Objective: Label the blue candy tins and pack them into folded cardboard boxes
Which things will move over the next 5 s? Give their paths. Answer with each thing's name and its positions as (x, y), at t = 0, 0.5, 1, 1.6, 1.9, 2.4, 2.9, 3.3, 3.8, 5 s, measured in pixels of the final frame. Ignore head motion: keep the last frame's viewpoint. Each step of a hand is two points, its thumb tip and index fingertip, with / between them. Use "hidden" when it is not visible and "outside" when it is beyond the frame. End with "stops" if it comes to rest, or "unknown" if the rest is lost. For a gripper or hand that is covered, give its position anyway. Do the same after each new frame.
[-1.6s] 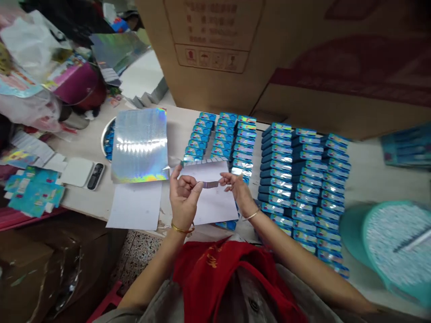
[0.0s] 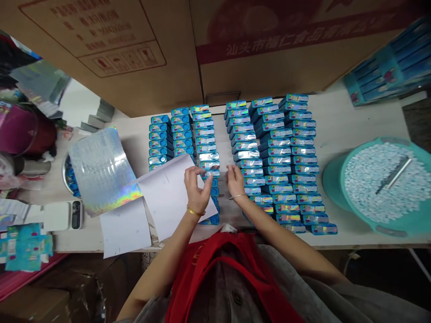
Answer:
nearly used-up label backing sheet: (172, 194) (172, 194) (172, 194) (167, 188) (169, 186) (173, 191) (170, 218) (181, 230) (186, 225) (154, 245)
holographic label sticker: (212, 172) (216, 186) (214, 183) (211, 182) (212, 184) (212, 184) hidden hidden hidden hidden
holographic label sticker: hidden hidden hidden hidden hidden hidden hidden (149, 207) (150, 210) (85, 287)
left hand: (211, 176)/(206, 173) (209, 182)/(206, 186) (209, 184)/(209, 185) (205, 182)/(200, 175) (203, 183)/(201, 175) (148, 179)/(137, 175) (140, 205)/(147, 197) (143, 202)/(147, 191) (150, 218)/(153, 213) (100, 292)/(70, 295)
right hand: (230, 168)/(224, 170) (229, 177)/(227, 184) (222, 182)/(224, 188) (222, 188)/(216, 182) (222, 188)/(215, 182) (218, 171)/(217, 162) (154, 189)/(160, 186) (155, 194)/(167, 198) (164, 182)/(175, 185) (131, 225)/(138, 229)

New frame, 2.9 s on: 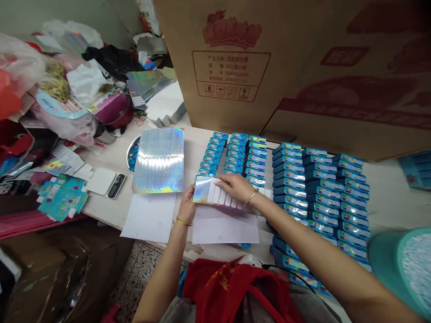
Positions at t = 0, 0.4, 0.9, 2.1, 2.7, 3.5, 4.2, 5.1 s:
nearly used-up label backing sheet: (226, 211) (236, 225) (239, 223) (173, 237) (151, 216) (158, 210) stops
holographic label sticker: hidden (206, 195) (209, 197) (125, 242) (148, 236) (261, 217) (253, 209) (257, 221)
left hand: (199, 190)/(202, 186) (203, 188)/(209, 180) (208, 204)/(210, 201) (132, 254)/(116, 242) (152, 243)/(136, 229) (253, 213)/(246, 192) (249, 206)/(239, 186) (250, 217)/(247, 218)
right hand: (217, 181)/(218, 181) (216, 186)/(223, 193) (221, 180)/(230, 186) (163, 208)/(167, 214) (174, 214)/(170, 213) (272, 220)/(269, 226) (262, 213)/(260, 209) (270, 225)/(264, 231)

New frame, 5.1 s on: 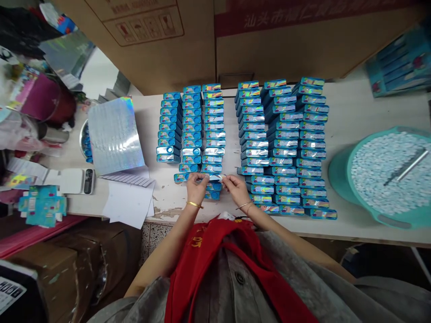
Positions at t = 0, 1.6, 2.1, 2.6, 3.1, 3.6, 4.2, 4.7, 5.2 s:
nearly used-up label backing sheet: (129, 196) (112, 210) (105, 216) stops
full holographic label sheet: hidden hidden (112, 151) (95, 154) outside outside hidden outside outside
left hand: (208, 176)/(206, 178) (110, 189)/(105, 191) (93, 178)/(87, 181) (57, 180)/(62, 181) outside unknown
right hand: (223, 177)/(222, 185) (217, 195)/(219, 190) unknown

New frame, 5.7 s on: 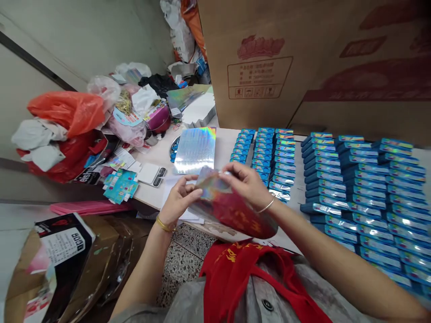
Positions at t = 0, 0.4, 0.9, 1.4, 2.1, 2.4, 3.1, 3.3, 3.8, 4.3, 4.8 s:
full holographic label sheet: (229, 205) (221, 193) (205, 184) (197, 200) (205, 186) (224, 201) (225, 196) (226, 196) (226, 190) (226, 191) (225, 186)
holographic label sticker: hidden hidden hidden hidden hidden hidden hidden hidden hidden (249, 164) (266, 183)
left hand: (201, 191)/(199, 180) (195, 199)/(194, 202) (166, 178)/(163, 166) (192, 169)/(194, 161) (192, 159)/(189, 165) (211, 166)/(210, 161) (237, 165)/(238, 168) (238, 164)/(236, 169) (246, 161)/(248, 159) (247, 170)/(249, 169) (264, 178)/(258, 180)
right hand: (224, 172)/(224, 173) (230, 157)/(236, 137) (230, 145)/(231, 156) (199, 170)/(190, 159) (222, 169)/(222, 174) (225, 169)/(231, 176) (239, 164)/(243, 172) (243, 163)/(246, 171) (249, 157)/(252, 169) (250, 156)/(252, 168) (292, 178)/(274, 184)

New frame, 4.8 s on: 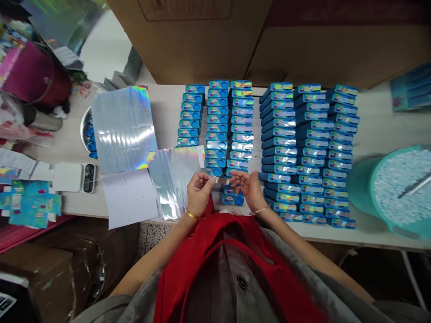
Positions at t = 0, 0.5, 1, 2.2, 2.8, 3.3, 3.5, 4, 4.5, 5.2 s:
full holographic label sheet: (176, 182) (176, 182) (176, 182) (185, 191) (184, 192) stops
holographic label sticker: (221, 180) (246, 194) (244, 190) hidden hidden hidden hidden hidden hidden hidden
holographic label sticker: hidden hidden hidden hidden (197, 157) (225, 206) (248, 220) (254, 217) (244, 203) (238, 201)
left hand: (217, 178)/(211, 180) (238, 192)/(235, 194) (237, 190)/(236, 191) (192, 151)/(191, 148) (196, 167)/(197, 166) (219, 206)/(211, 207) (240, 216)/(231, 217) (246, 211)/(239, 213) (235, 198)/(232, 199) (236, 202)/(225, 188)
right hand: (248, 169)/(230, 174) (256, 195)/(254, 198) (254, 191)/(253, 194) (202, 153)/(201, 148) (201, 150)/(201, 156) (250, 192)/(233, 190) (254, 220)/(250, 220) (262, 214)/(256, 216) (254, 203)/(252, 207) (253, 203)/(256, 187)

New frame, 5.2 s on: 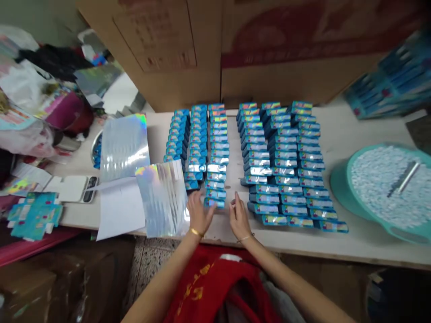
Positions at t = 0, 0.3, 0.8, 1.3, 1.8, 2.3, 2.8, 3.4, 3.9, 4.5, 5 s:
full holographic label sheet: (164, 198) (164, 198) (164, 198) (164, 198) (164, 198) (164, 198) (163, 199) (167, 189) (175, 176) (178, 171) (174, 158)
holographic label sticker: hidden hidden hidden hidden hidden hidden hidden hidden (187, 148) (179, 139) (190, 116)
long row of blue candy tins: (218, 163) (213, 169) (217, 172) (233, 178) (235, 172) stops
short row of blue candy tins: (218, 118) (218, 118) (218, 118) (218, 118) (214, 123) (231, 123) stops
left hand: (215, 204)/(203, 190) (216, 217)/(218, 184) (217, 208)/(223, 182) (243, 205)/(237, 175) (211, 131)/(205, 128) (214, 131)/(214, 123) (166, 167)/(165, 171) (156, 162)/(146, 172) (183, 150)/(188, 149) (175, 140)/(172, 144) (183, 114)/(182, 118)
right hand: (229, 204)/(233, 189) (213, 144)/(220, 129) (208, 150)/(209, 139) (219, 147)/(221, 135) (204, 113)/(205, 105) (223, 117)/(222, 106) (170, 165)/(170, 164) (184, 153)/(191, 162) (188, 145)/(196, 153) (192, 139)/(193, 143) (196, 112)/(197, 121)

